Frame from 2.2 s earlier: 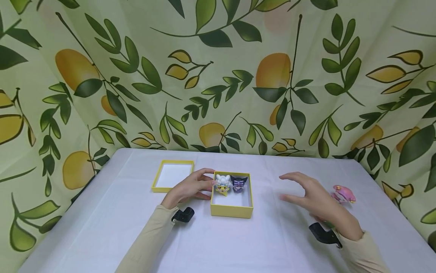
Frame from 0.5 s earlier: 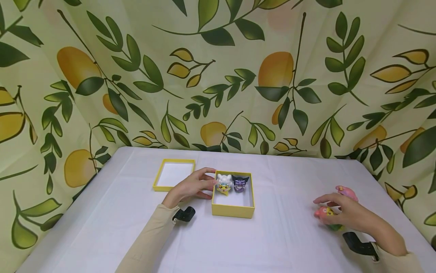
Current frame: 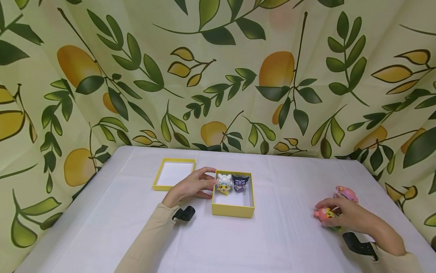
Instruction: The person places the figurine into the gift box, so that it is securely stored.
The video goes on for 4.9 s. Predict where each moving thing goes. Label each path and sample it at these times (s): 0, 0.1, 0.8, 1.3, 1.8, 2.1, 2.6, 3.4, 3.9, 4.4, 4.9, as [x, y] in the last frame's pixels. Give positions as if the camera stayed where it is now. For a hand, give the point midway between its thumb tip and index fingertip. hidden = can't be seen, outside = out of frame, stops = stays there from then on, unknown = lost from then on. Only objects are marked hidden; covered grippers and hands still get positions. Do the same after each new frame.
coral-pink figurine with green base: [328, 217] [325, 215] [313, 209] [308, 206] [303, 202] [302, 203] [303, 204] [294, 198] [288, 198] [278, 190] [272, 186]
right hand: [323, 217] [321, 217] [308, 214] [303, 209] [297, 206] [298, 206] [300, 206] [293, 199] [287, 198] [278, 191] [271, 187]

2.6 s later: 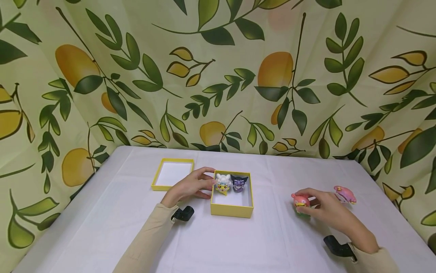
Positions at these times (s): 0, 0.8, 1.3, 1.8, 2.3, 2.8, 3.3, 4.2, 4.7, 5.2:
coral-pink figurine with green base: [302, 203] [293, 198] [287, 197] [277, 189] [271, 185] [260, 182] [253, 182] [243, 189] [241, 191] [240, 193]
right hand: [299, 206] [291, 199] [286, 198] [276, 191] [269, 187] [258, 183] [251, 184] [240, 192] [239, 195] [238, 197]

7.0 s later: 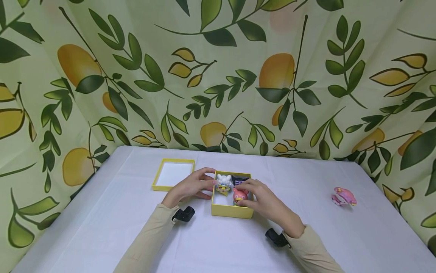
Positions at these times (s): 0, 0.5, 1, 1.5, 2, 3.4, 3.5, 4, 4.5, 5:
right hand: [238, 198] [237, 200] [238, 199] [240, 198] [239, 199] [241, 194] [241, 194] [243, 194] [243, 194] [246, 192]

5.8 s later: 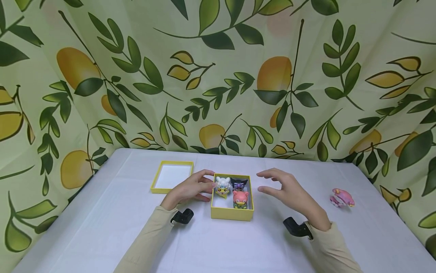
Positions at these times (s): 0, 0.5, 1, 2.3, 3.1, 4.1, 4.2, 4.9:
pink and lilac figurine: [342, 198] [342, 198] [342, 198] [342, 198] [341, 197] [339, 195] [337, 195] [327, 192]
right hand: [260, 184] [276, 178] [297, 177] [328, 184] [337, 193] [338, 194] [336, 194] [326, 192]

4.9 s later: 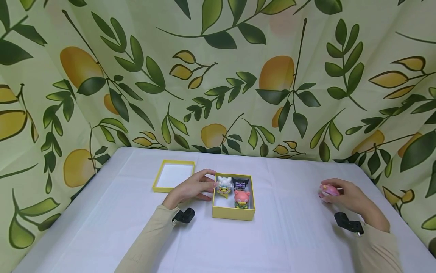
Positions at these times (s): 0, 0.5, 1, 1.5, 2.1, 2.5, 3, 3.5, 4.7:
pink and lilac figurine: [329, 193] [319, 190] [307, 189] [296, 189] [286, 190] [286, 191] [282, 186] [277, 183] [260, 183]
right hand: [328, 192] [317, 191] [305, 191] [293, 191] [285, 193] [286, 193] [282, 187] [277, 183] [259, 184]

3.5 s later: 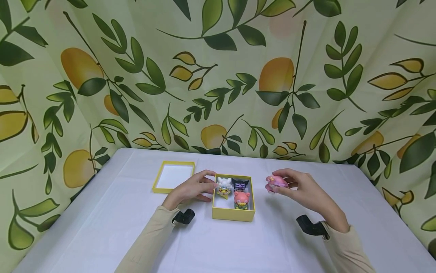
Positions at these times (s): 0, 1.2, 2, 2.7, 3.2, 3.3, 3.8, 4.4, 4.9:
pink and lilac figurine: [277, 184] [259, 184] [243, 190] [235, 194] [228, 192] [228, 192] [225, 196] stops
right hand: [277, 183] [259, 185] [241, 193] [234, 197] [227, 196] [226, 196] [223, 198] stops

